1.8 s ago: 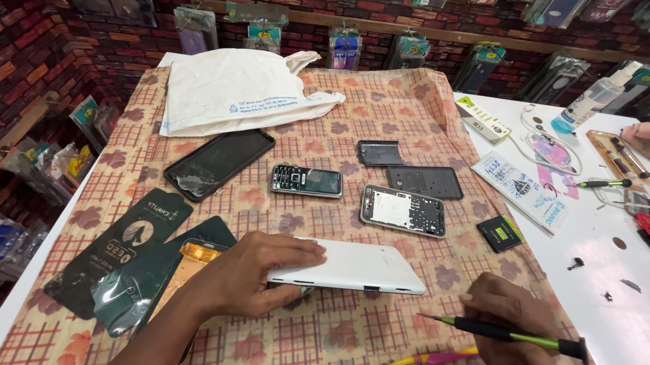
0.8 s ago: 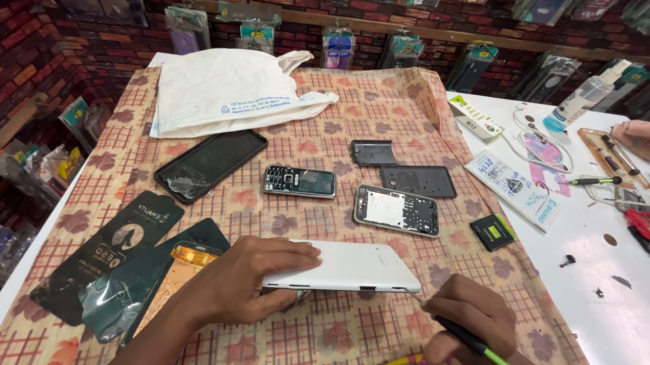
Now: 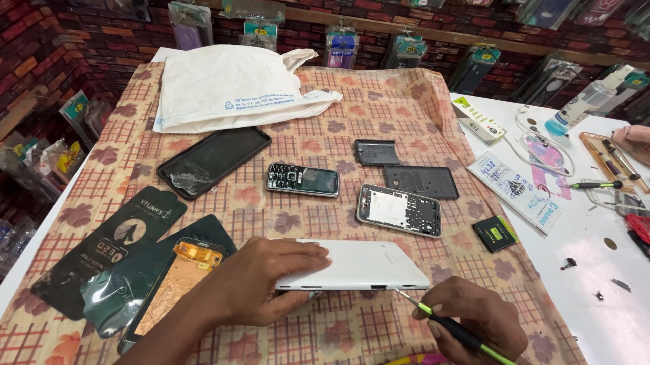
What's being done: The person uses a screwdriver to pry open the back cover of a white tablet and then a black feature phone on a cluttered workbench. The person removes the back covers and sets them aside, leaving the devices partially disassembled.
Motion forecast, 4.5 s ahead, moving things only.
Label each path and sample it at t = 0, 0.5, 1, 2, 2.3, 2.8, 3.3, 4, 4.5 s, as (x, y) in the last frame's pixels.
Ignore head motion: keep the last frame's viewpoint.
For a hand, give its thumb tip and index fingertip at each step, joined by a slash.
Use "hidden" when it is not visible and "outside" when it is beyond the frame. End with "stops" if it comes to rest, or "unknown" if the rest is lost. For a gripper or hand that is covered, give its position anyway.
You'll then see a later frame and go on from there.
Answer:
green and black screwdriver: (462, 335) (465, 332) (445, 331) (407, 338) (425, 339) (431, 341) stops
right hand: (430, 309)/(441, 303) (415, 320)/(432, 298) (402, 324)/(418, 302) (401, 342)/(394, 324) (399, 337)/(415, 318) (396, 326)/(407, 308) stops

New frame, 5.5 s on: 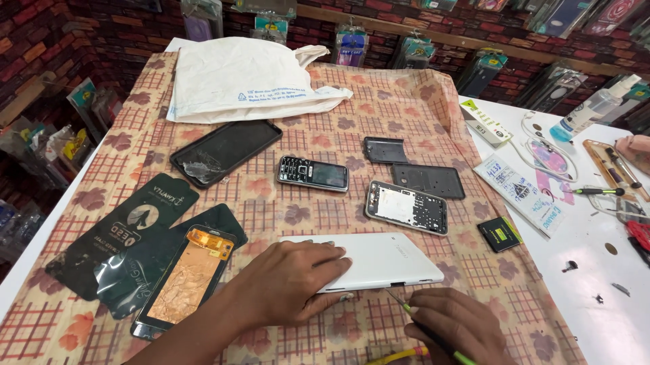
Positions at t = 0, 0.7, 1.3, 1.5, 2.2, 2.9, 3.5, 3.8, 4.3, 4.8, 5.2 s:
white tablet: (366, 262) (372, 250) (372, 254) (373, 255) (372, 255) (371, 253) (374, 259) (376, 262) (387, 275) stops
green and black screwdriver: (438, 338) (416, 331) (477, 320) (471, 324) (461, 324) (435, 344) (460, 326) (452, 345) (425, 352) (416, 336) (408, 334)
left hand: (330, 301)/(343, 264) (351, 286)/(352, 256) (342, 284)/(347, 260) (343, 285)/(348, 260) (343, 288)/(347, 261) (354, 292)/(352, 262) (337, 297)/(351, 262) (340, 299)/(351, 266) (346, 309)/(348, 280) (342, 293)/(340, 273) (346, 294)/(344, 272)
right hand: (400, 322)/(413, 307) (406, 324)/(403, 306) (433, 302)/(440, 284) (425, 312)/(432, 289) (415, 309)/(421, 289) (397, 314)/(412, 302) (421, 309)/(425, 292) (417, 320)/(426, 310) (384, 324)/(396, 319) (402, 321)/(413, 316) (390, 328)/(405, 316)

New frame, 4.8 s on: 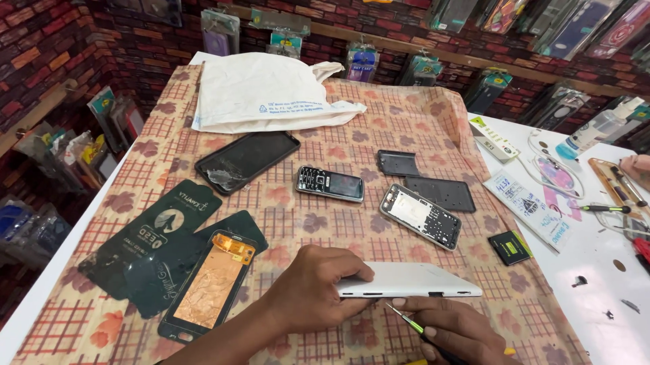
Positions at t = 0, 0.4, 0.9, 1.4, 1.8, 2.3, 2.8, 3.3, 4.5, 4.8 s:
green and black screwdriver: (437, 343) (429, 340) (427, 340) (431, 338) (420, 319) (418, 319) (402, 349) (383, 318) hidden hidden
left hand: (365, 299)/(364, 280) (369, 300)/(367, 279) (372, 299)/(368, 277) (352, 296)/(362, 278) (345, 307)/(361, 289) (347, 302)/(334, 301) (337, 289)/(340, 274) (339, 291)/(341, 277) (349, 324)/(353, 297) (353, 307)/(365, 284)
right hand: (422, 328)/(434, 323) (410, 335)/(426, 323) (400, 327)/(418, 313) (405, 322)/(422, 312) (395, 307)/(405, 303) (395, 312)/(408, 304) (392, 341)/(380, 330) (392, 336)/(363, 309) (388, 318)/(381, 289) (393, 313)/(386, 282)

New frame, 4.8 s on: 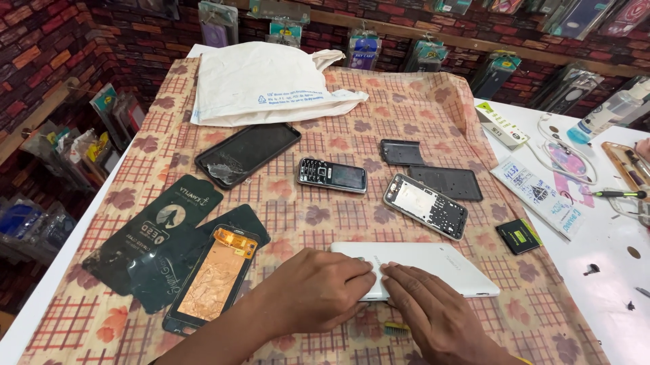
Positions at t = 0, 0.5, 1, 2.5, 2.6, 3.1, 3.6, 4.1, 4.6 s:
white tablet: (412, 271) (425, 266) (420, 264) (414, 263) (413, 262) (403, 257) stops
left hand: (357, 301)/(369, 278) (384, 290)/(351, 209) (396, 300)/(356, 211) (390, 301)/(359, 204) (392, 300)/(357, 202) (379, 300)/(355, 195) (400, 322)/(351, 193) (389, 306)/(363, 196) (394, 311)/(360, 196)
right hand: (399, 307)/(390, 276) (415, 282)/(412, 261) (409, 296)/(399, 260) (403, 297)/(396, 267) (405, 299)/(397, 266) (396, 304)/(387, 266) (399, 315)/(398, 267) (400, 318)/(396, 267) (400, 320)/(397, 273)

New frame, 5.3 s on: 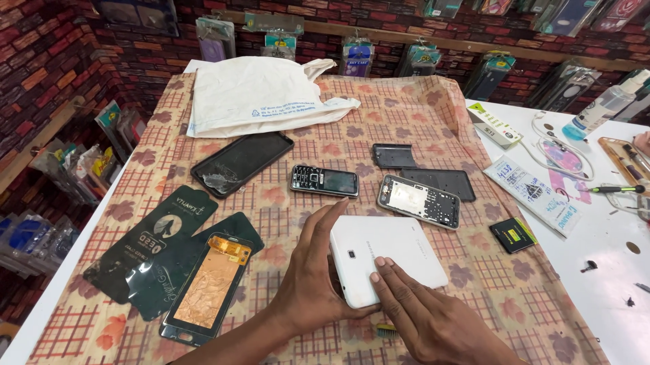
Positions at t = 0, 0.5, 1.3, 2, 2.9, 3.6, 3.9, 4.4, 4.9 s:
white tablet: (387, 259) (389, 259) (384, 260) (380, 258) (408, 257) (407, 254) stops
left hand: (379, 309)/(344, 201) (378, 312)/(350, 203) (374, 312)/(360, 209) (382, 295)/(369, 233) (366, 293)/(386, 269) (352, 289)/(372, 266) (351, 287)/(369, 267) (348, 286)/(367, 264) (344, 275)/(363, 257)
right hand: (400, 317)/(384, 273) (383, 310)/(381, 265) (388, 320)/(389, 271) (386, 308)/(385, 266) (412, 279)/(401, 254) (418, 274)/(391, 250) (415, 276)/(390, 251) (413, 277)/(389, 250) (397, 279)/(391, 248)

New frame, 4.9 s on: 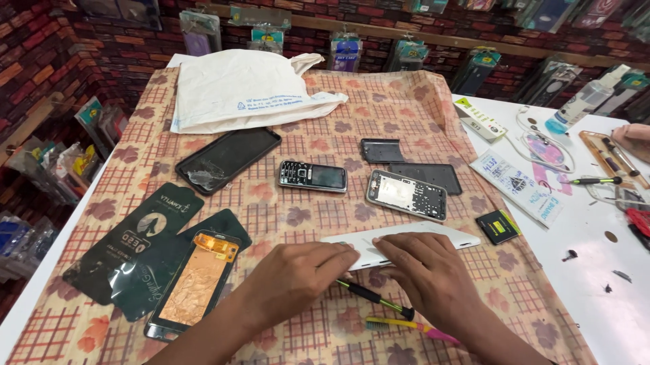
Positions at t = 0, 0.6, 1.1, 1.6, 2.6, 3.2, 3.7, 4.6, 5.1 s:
black feature phone: (313, 176) (313, 176) (313, 176) (313, 176) (313, 176) (313, 176) (313, 176) (321, 175) (352, 197)
yellow and pink toothbrush: (432, 332) (437, 326) (450, 322) (454, 329) (453, 323) stops
left hand: (332, 269)/(351, 250) (330, 272)/(346, 258) (327, 266)/(342, 249) (323, 255)/(334, 240) outside outside outside (317, 198)/(317, 157) (349, 223)/(338, 180)
right hand: (385, 271)/(378, 240) (412, 345)/(420, 315) (428, 324)/(426, 313) (427, 329)/(430, 312) outside outside outside (444, 339)/(443, 320) (444, 336)/(443, 318)

